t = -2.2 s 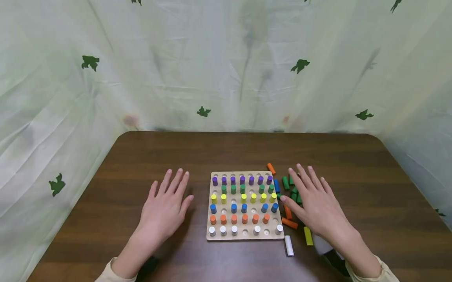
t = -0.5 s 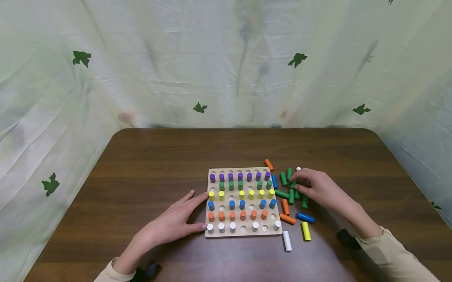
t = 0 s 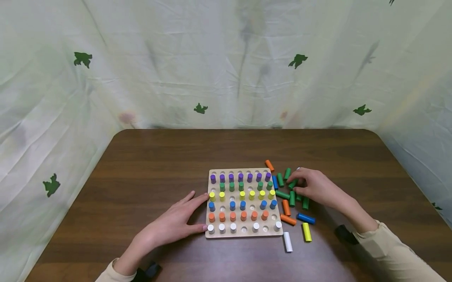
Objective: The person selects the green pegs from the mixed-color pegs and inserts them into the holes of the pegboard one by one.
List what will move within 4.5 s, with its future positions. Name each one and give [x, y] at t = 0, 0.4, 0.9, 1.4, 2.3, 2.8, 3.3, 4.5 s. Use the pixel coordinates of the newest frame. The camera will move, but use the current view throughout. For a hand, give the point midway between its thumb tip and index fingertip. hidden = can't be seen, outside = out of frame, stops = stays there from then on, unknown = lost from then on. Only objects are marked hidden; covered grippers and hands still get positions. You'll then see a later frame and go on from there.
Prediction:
green peg: [292, 184] [291, 183] [284, 176] [278, 168] [268, 167] stops
right hand: [284, 188] [282, 187] [276, 178] [271, 169] [260, 168] [260, 170] [260, 169] [281, 176]

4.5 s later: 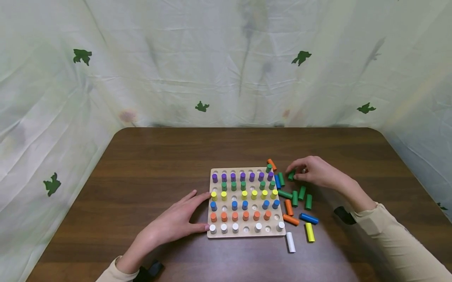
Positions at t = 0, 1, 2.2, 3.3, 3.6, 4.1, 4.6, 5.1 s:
green peg: [292, 175] [288, 174] [281, 162] [262, 166] stops
right hand: [284, 175] [280, 176] [274, 164] [256, 165] [255, 167] [253, 170] [259, 164] [271, 171]

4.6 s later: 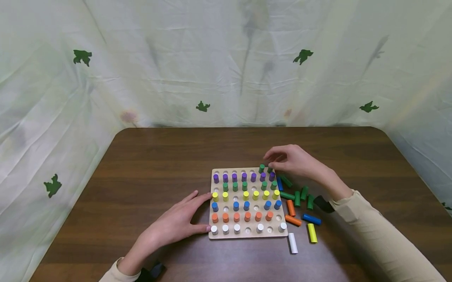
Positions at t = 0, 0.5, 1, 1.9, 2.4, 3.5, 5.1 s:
green peg: [286, 181] [286, 181] [285, 180] [285, 176] [282, 169] [270, 160] [253, 168]
right hand: [260, 164] [273, 171] [276, 179] [276, 176] [275, 169] [263, 161] [248, 169]

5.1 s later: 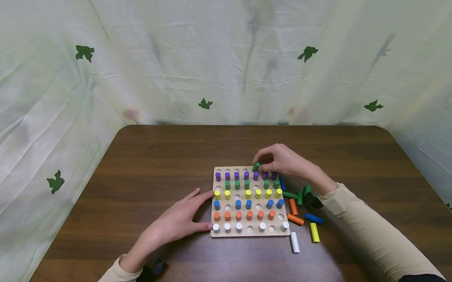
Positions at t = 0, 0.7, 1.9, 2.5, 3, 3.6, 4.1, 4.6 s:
green peg: [290, 195] [290, 195] [290, 195] [288, 196] [288, 195] [286, 185] [282, 177] [278, 171]
right hand: [250, 167] [250, 165] [279, 186] [279, 195] [279, 194] [278, 184] [275, 178] [270, 172]

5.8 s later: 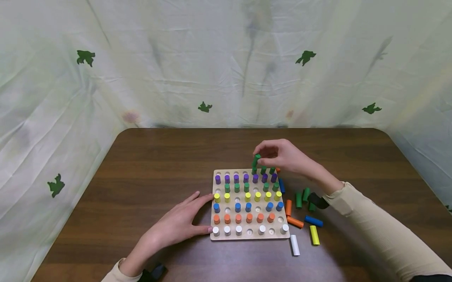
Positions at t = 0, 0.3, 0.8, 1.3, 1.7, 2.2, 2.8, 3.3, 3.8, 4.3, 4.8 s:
green peg: [256, 161] [252, 162] [247, 166] stops
right hand: [250, 159] [245, 161] [241, 165] [240, 170] [239, 170] [243, 164] [256, 168] [270, 177] [282, 191] [291, 200] [290, 205]

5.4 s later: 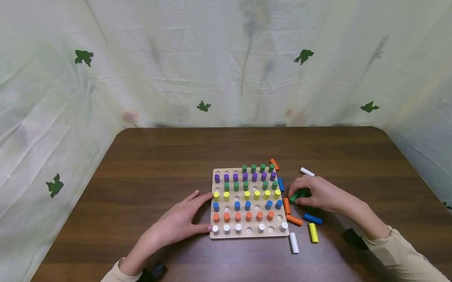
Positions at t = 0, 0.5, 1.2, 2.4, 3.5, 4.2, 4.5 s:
green peg: [294, 197] [290, 191] [281, 181] [259, 167] [243, 162] [236, 167] [236, 168]
right hand: [285, 201] [282, 194] [273, 181] [252, 168] [237, 162] [230, 167] [229, 168]

